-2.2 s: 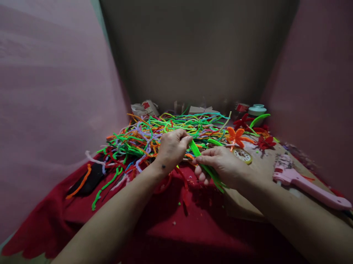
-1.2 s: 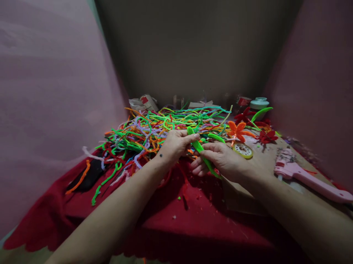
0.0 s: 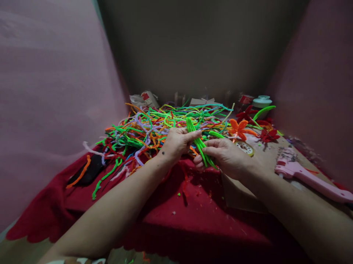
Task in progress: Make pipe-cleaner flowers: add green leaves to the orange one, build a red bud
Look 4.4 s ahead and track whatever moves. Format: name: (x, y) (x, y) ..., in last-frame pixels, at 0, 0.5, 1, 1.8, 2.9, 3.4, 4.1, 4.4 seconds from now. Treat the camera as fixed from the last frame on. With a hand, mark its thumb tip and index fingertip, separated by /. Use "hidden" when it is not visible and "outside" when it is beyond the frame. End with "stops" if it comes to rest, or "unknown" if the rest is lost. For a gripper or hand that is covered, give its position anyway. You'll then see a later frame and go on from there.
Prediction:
left hand: (203, 132)/(191, 142) (202, 130)/(192, 142) (201, 130)/(190, 142) (199, 129)/(186, 143) (204, 134)/(194, 143) (192, 124)/(185, 130) (189, 123)/(184, 128) (192, 123)/(184, 127)
right hand: (200, 152)/(199, 153) (199, 154)/(201, 154) (199, 153)/(205, 153) (199, 152)/(205, 153) (198, 150)/(197, 156) (197, 151)/(202, 160) (197, 151)/(205, 164) (196, 152)/(203, 163)

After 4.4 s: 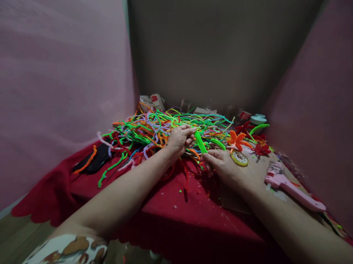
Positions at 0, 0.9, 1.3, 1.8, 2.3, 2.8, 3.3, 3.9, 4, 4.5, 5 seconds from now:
green pipe-cleaner leaf: (201, 144) (200, 144) (200, 145) (202, 141) (202, 140) (198, 138) (204, 149) (209, 146) (209, 143) stops
left hand: (200, 129)/(191, 131) (201, 135)/(195, 141) (201, 134)/(194, 140) (210, 142)/(206, 151) (211, 146)/(205, 154) (208, 141)/(201, 150) (209, 149)/(211, 150) (203, 144)/(204, 149) (203, 143)/(204, 146) (204, 142)/(205, 145) (205, 143)/(208, 146)
right hand: (201, 155)/(205, 165) (201, 154)/(206, 164) (201, 154)/(203, 167) (202, 152)/(203, 163) (203, 153)/(201, 160) (204, 151)/(202, 157) (206, 154)/(211, 162) (215, 140)/(214, 151) (216, 140)/(215, 148) (212, 145)/(214, 149) (215, 144)/(215, 146)

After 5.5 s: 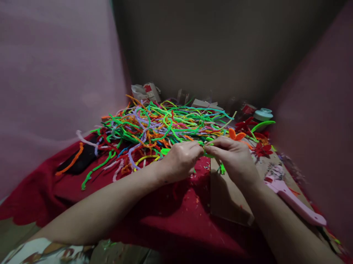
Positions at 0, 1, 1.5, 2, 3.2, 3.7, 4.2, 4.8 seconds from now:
green pipe-cleaner leaf: (199, 150) (190, 149) (198, 134) (196, 140) (196, 154) (195, 155) stops
left hand: (196, 155)/(200, 160) (198, 156)/(198, 159) (199, 141)/(199, 140) (206, 151)/(205, 152) (194, 135)/(186, 144) (195, 136)/(186, 144) (205, 150)/(195, 152) (195, 140)/(192, 144)
right hand: (206, 148)/(206, 150) (209, 154)/(210, 160) (206, 149)/(206, 157) (198, 155)/(202, 163) (198, 164)/(205, 173) (198, 165)/(203, 174) (201, 164)/(207, 175) (202, 168)/(206, 179)

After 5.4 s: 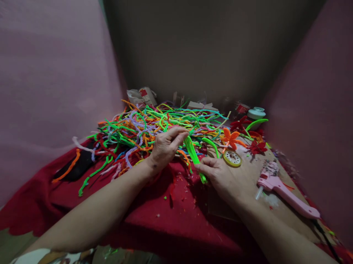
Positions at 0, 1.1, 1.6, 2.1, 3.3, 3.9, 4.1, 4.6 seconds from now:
green pipe-cleaner leaf: (194, 154) (220, 145) (212, 170) stops
green pipe-cleaner leaf: (212, 144) (212, 144) (212, 144) (219, 148) (237, 133) (223, 125) (237, 132) (242, 133)
orange pipe-cleaner flower: (229, 139) (229, 139) (231, 138) (229, 137) (277, 131) (262, 135) (259, 136) (259, 136)
yellow tape roll: (232, 158) (232, 158) (232, 158) hidden (250, 160) (245, 167) (244, 169) (245, 171)
left hand: (187, 134)/(187, 133) (191, 144)/(193, 148) (205, 154)/(206, 160) (227, 163)/(221, 166) (225, 147)/(226, 152) (216, 141)/(216, 146) (223, 150)/(223, 153) (229, 153)/(229, 152)
right hand: (196, 165)/(204, 174) (218, 155)/(222, 164) (233, 149)/(227, 150) (227, 151)/(222, 150) (236, 144)/(235, 144) (226, 151)/(227, 154) (224, 151)/(220, 154) (224, 153)/(222, 145)

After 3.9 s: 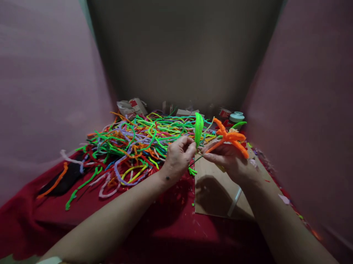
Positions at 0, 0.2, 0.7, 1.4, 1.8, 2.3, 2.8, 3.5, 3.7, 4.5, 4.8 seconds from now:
green pipe-cleaner leaf: (199, 131) (209, 136) (215, 136) (217, 136) (217, 136) (221, 137) (220, 137) (213, 136) (215, 135) (234, 158) (233, 142)
orange pipe-cleaner flower: (228, 137) (227, 138) (229, 138) (230, 134) (230, 134) (234, 135) (231, 134) (230, 134) (233, 133) (231, 149) (229, 128)
left hand: (197, 145)/(197, 149) (203, 153)/(204, 155) (208, 155)/(209, 154) (209, 156)/(208, 152) (209, 156)/(210, 151) (210, 159)/(211, 152) (211, 157)/(206, 151) (207, 153)/(204, 156) (209, 155)/(204, 156) (204, 175)/(204, 166) (208, 156)/(207, 156)
right hand: (203, 153)/(205, 156) (202, 153)/(200, 156) (205, 155)/(203, 148) (207, 160)/(210, 155) (211, 155)/(212, 155) (212, 157)/(213, 154) (211, 155)/(213, 148) (208, 152)/(209, 147) (208, 153)/(208, 148) unknown

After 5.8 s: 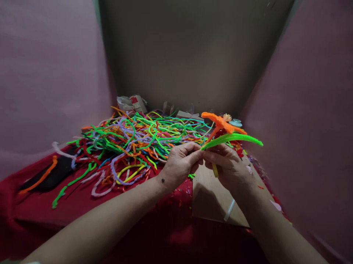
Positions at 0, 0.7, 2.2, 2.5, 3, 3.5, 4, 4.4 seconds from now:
green pipe-cleaner leaf: (232, 138) (231, 134) (211, 135) (211, 137) (224, 138) (223, 141) (222, 139) (212, 141)
orange pipe-cleaner flower: (223, 125) (224, 125) (224, 136) (221, 134) (222, 136) (218, 133) (219, 132) (213, 135)
yellow tape roll: (215, 169) (222, 165) (207, 164) (211, 164) (212, 164) (213, 165) (215, 164) (210, 166)
left hand: (206, 151)/(204, 159) (211, 155)/(205, 163) (201, 154)/(199, 161) (205, 152)/(201, 163) (206, 158)/(204, 162) (206, 153)/(199, 160) (209, 157)/(206, 166) (204, 156)/(201, 166)

